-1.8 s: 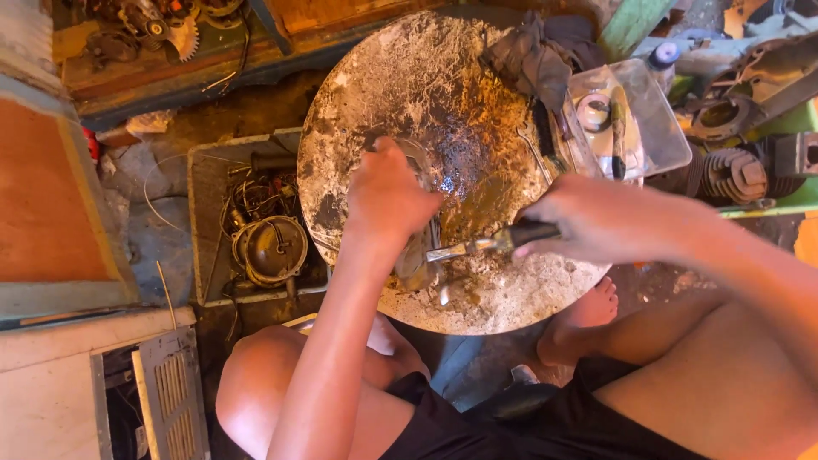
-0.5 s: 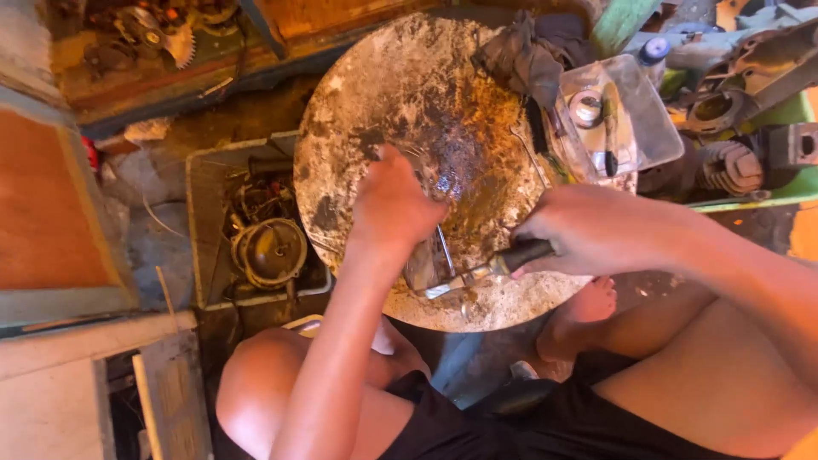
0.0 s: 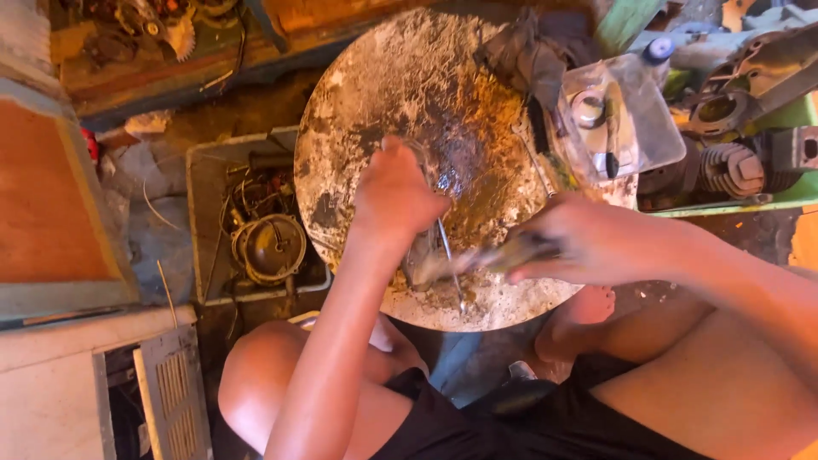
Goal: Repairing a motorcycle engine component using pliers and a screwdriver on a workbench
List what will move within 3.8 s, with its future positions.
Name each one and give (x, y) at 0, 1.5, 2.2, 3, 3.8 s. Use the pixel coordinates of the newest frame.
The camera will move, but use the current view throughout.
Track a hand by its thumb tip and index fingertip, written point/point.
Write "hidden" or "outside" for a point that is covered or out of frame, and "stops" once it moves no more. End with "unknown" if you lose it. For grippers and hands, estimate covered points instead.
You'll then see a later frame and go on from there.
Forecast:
grey metal engine cover: (419, 224) (409, 222) (402, 220) (403, 229) (434, 236)
black-handled pliers: (492, 259) (494, 253) (511, 205) (554, 223) (554, 223)
thin metal screwdriver: (449, 258) (449, 258) (449, 258) (479, 208) (475, 206)
left hand: (444, 217)/(414, 176) (435, 207)/(389, 157) (436, 197)/(373, 160) (386, 177)/(360, 186) (437, 258)/(428, 244)
right hand: (512, 282)/(506, 277) (531, 248)/(526, 240) (527, 244)/(538, 203) (456, 223)/(449, 220) (447, 200)/(445, 210)

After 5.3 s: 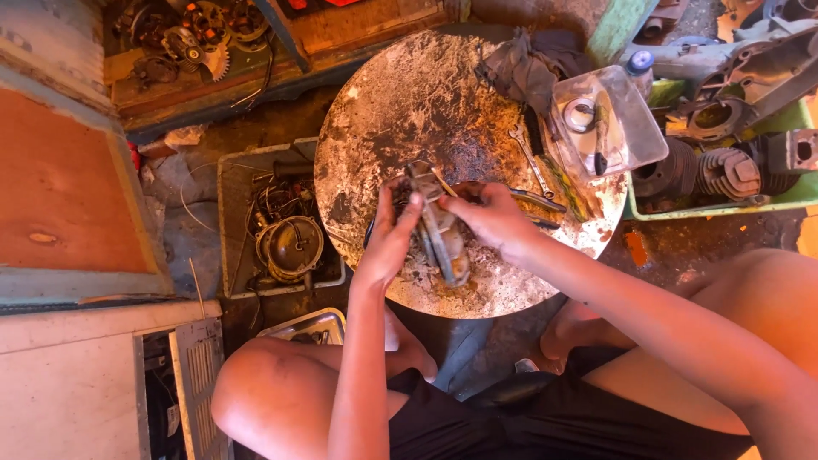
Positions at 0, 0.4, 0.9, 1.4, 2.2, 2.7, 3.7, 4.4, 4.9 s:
grey metal engine cover: (437, 224) (442, 221) (433, 229) (434, 227) (433, 227) (439, 238) (396, 196) (403, 186) (438, 175)
thin metal screwdriver: (446, 185) (456, 175) (455, 191) (458, 222) (458, 241) (459, 252) (426, 225) (449, 240) (459, 253)
left hand: (426, 180)/(389, 176) (426, 179)/(390, 171) (417, 187)/(392, 160) (421, 194)/(389, 168) (414, 198)/(407, 167) (429, 210)/(411, 180) (373, 193)/(341, 169) (441, 188)/(373, 159) (455, 213)/(389, 139)
right hand: (433, 201)/(439, 198) (455, 190)/(452, 192) (476, 211)/(467, 209) (475, 246)/(473, 253) (446, 239)/(452, 251) (470, 263)/(450, 271) (428, 261)/(422, 245) (453, 257)/(442, 243) (458, 267)/(443, 251)

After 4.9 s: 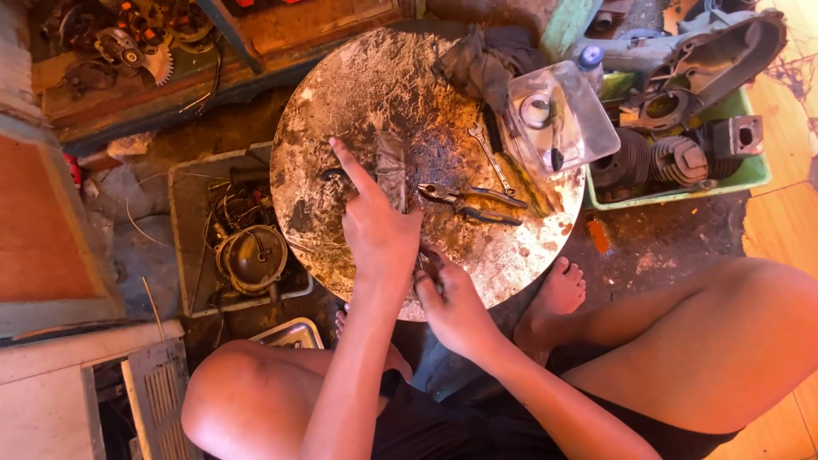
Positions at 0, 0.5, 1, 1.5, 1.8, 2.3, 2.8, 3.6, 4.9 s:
grey metal engine cover: (394, 185) (388, 195) (381, 204) (370, 210) (372, 212) (353, 213) (352, 214) (366, 215) (402, 236)
black-handled pliers: (469, 202) (469, 202) (469, 202) (462, 200) (485, 201) (429, 275) (458, 272) (470, 275) (454, 273)
thin metal screwdriver: (423, 261) (409, 255) (398, 264) stops
left hand: (414, 222)/(340, 151) (414, 219)/(345, 140) (399, 226)/(337, 155) (392, 229)/(323, 163) (395, 228)/(329, 165) (384, 230)/(298, 167) (383, 233)/(303, 170) (391, 226)/(327, 189) (398, 214)/(372, 148)
right hand: (422, 277)/(406, 260) (410, 277)/(404, 245) (390, 287)/(388, 258) (474, 228)/(482, 190) (494, 230)/(504, 222) (449, 298)/(452, 289) (479, 294)/(485, 275) (489, 283)/(478, 265) (481, 281)/(473, 267)

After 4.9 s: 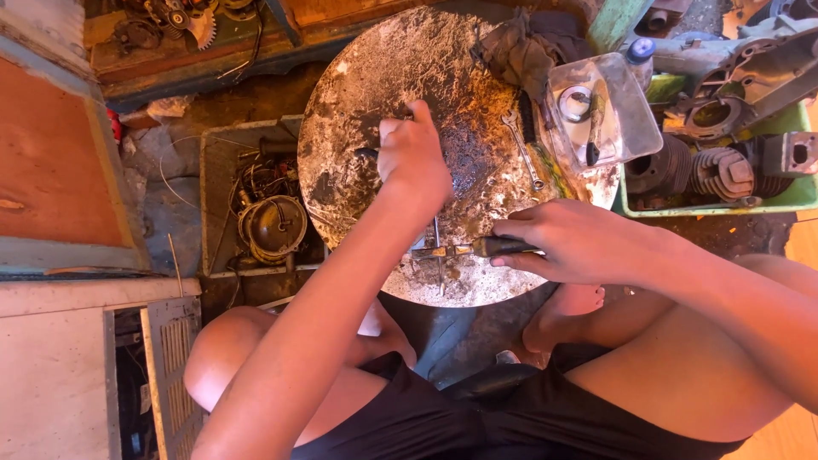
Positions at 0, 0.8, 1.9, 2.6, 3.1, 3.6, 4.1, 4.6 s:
grey metal engine cover: (426, 211) (393, 192) (395, 189) (391, 184) (388, 182) (386, 184) (387, 191) (389, 196)
black-handled pliers: (476, 249) (451, 279) (462, 246) (469, 238) (468, 237) (468, 222) (480, 162) (482, 144)
thin metal screwdriver: (437, 243) (437, 243) (437, 243) (437, 243) (437, 243) (437, 243) (437, 243) (425, 212)
left hand: (424, 188)/(405, 117) (419, 196)/(374, 123) (416, 199)/(371, 130) (410, 203)/(362, 136) (410, 201)/(359, 136) (414, 203)/(358, 137) (409, 205)/(349, 143) (398, 191)/(351, 155)
right hand: (503, 259)/(496, 245) (479, 291)/(476, 267) (513, 245)/(498, 237) (514, 247)/(507, 230) (517, 244)/(506, 232) (510, 220)/(508, 214) (489, 204)/(499, 181) (438, 238)/(438, 219)

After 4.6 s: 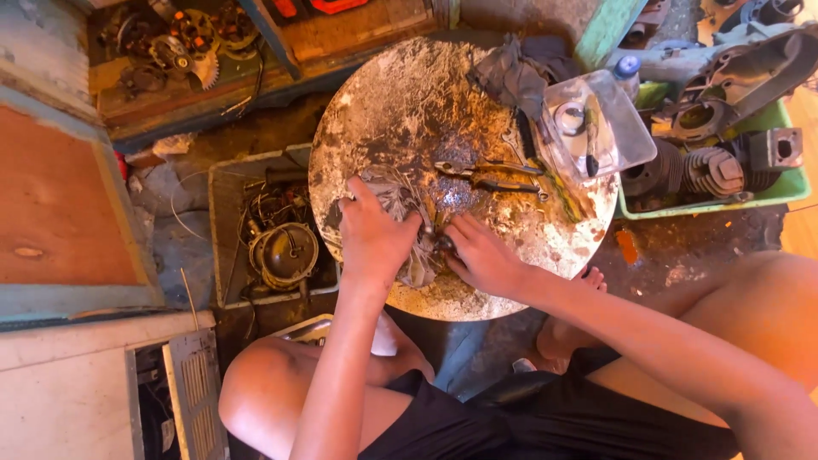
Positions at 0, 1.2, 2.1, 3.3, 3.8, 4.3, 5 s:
grey metal engine cover: (405, 226) (432, 219) (411, 213) (413, 196) (418, 212) (404, 204) (413, 206)
thin metal screwdriver: (441, 238) (474, 202) (447, 205) (459, 202) (451, 227) (430, 217) (451, 224)
left hand: (414, 221)/(366, 190) (418, 187)/(398, 193) (396, 176)/(386, 187) (390, 164)/(372, 174) (408, 189)/(397, 175) (404, 184)/(402, 179) (396, 170)/(392, 174)
right hand: (449, 259)/(448, 241) (468, 227)/(464, 231) (444, 243)/(428, 228) (458, 242)/(459, 260) (455, 279)/(447, 242) (446, 272)/(434, 239) (473, 264)/(462, 244)

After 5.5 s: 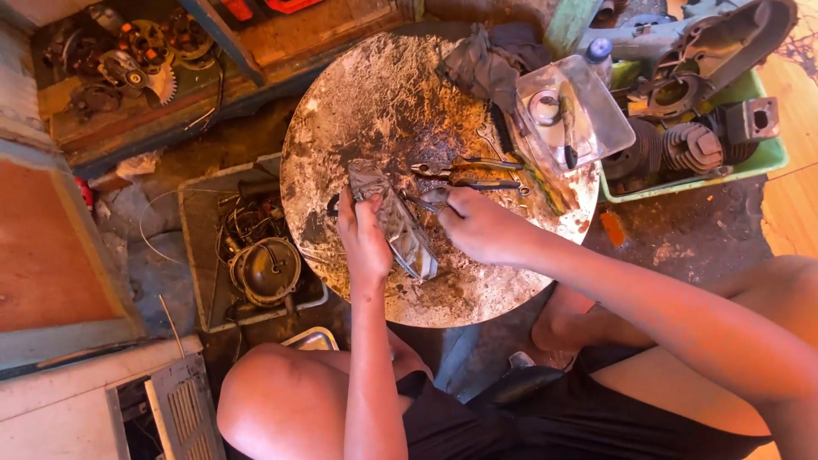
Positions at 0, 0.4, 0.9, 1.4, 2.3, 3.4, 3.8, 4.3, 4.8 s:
grey metal engine cover: (394, 220) (393, 222) (382, 223) (387, 225) (374, 232) (389, 223) (399, 219) stops
thin metal screwdriver: (424, 202) (413, 193) (397, 203) (424, 228) hidden (442, 237) (432, 236) (437, 245) (436, 235)
left hand: (370, 205)/(359, 187) (374, 208)/(345, 194) (377, 202)/(360, 176) (369, 210)/(352, 187) (350, 230)/(354, 231) (363, 205)/(341, 189) (389, 189)/(358, 174) (402, 196)/(396, 177) (404, 194)/(372, 173)
right hand: (448, 212)/(440, 202) (425, 218)/(427, 227) (402, 231)/(408, 250) (432, 243)/(419, 221) (422, 166)/(398, 169) (462, 258)/(469, 266) (440, 245)/(442, 259) (449, 277)/(448, 274) (447, 251)/(451, 240)

